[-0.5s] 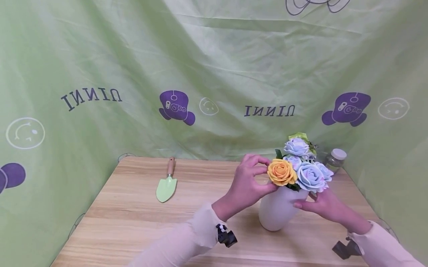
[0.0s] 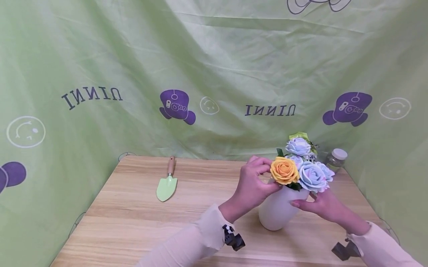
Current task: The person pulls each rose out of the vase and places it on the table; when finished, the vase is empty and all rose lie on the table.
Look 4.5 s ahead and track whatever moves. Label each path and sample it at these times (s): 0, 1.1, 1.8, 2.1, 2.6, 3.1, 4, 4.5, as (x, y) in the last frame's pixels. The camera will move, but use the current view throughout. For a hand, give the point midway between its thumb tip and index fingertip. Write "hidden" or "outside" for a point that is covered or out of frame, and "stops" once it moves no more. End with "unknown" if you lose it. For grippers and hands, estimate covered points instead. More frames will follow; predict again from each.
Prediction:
orange rose: (284, 171) (285, 166) (285, 163) (287, 161) (287, 160) (282, 161) (288, 158) (293, 157)
left hand: (283, 179) (286, 175) (286, 171) (287, 171) (288, 170) (285, 168) (289, 167) (293, 165)

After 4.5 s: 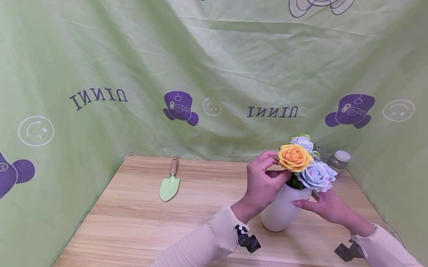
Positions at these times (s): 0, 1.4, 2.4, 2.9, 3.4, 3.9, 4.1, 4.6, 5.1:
orange rose: (295, 158) (250, 145) (232, 139) (217, 128) (199, 123) (197, 131) (198, 134) (202, 141) (211, 147)
left hand: (294, 166) (261, 149) (242, 140) (230, 131) (212, 126) (207, 134) (208, 138) (210, 144) (218, 153)
right hand: (298, 185) (297, 186) (299, 187) (298, 186) (294, 190) (295, 191) stops

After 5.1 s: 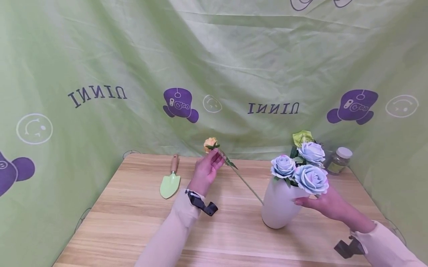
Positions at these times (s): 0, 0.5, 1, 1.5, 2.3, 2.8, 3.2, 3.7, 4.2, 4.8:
orange rose: (211, 145) (233, 168) (240, 180) (246, 181) (251, 184) (255, 188) stops
left hand: (218, 151) (238, 178) (242, 191) (248, 194) (250, 196) (246, 190) (257, 171) (274, 158) (285, 169) (282, 168)

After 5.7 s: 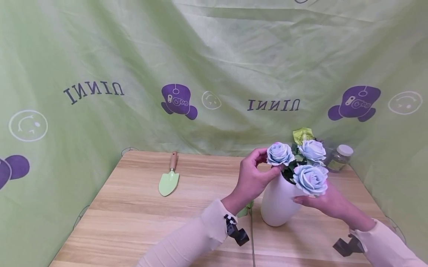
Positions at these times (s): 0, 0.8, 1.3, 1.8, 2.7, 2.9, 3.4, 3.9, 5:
small pale blue rose: (280, 154) (286, 152) (289, 152) (282, 146) (268, 136) (264, 135) (252, 134) (247, 135) (238, 132)
left hand: (280, 159) (284, 157) (285, 156) (282, 151) (275, 145) (272, 143) (264, 141) (258, 140) (250, 138)

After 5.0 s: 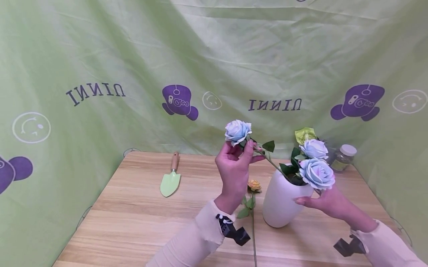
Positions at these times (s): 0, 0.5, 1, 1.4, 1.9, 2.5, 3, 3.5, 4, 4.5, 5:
small pale blue rose: (238, 132) (227, 130) (210, 135) (206, 140) (199, 144) (190, 152) (191, 148) (225, 167) (234, 178) (234, 177) (238, 182)
left hand: (250, 138) (241, 134) (225, 139) (220, 144) (211, 147) (201, 153) (201, 154) (229, 180) (236, 192) (235, 188) (237, 191)

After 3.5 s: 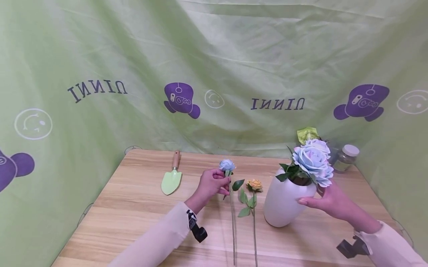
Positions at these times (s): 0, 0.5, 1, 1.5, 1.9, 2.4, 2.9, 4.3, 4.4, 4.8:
small pale blue rose: (227, 166) (235, 177) (236, 176) (239, 181) (240, 181) (237, 182) stops
large pale blue rose: (310, 159) (310, 159) (310, 159) (310, 159) (310, 159) (310, 159) (310, 159) (302, 149) (300, 148) (293, 145)
left hand: (230, 179) (237, 191) (236, 187) (238, 190) (238, 192) (231, 188) (254, 172) (298, 162) (297, 160) (291, 157)

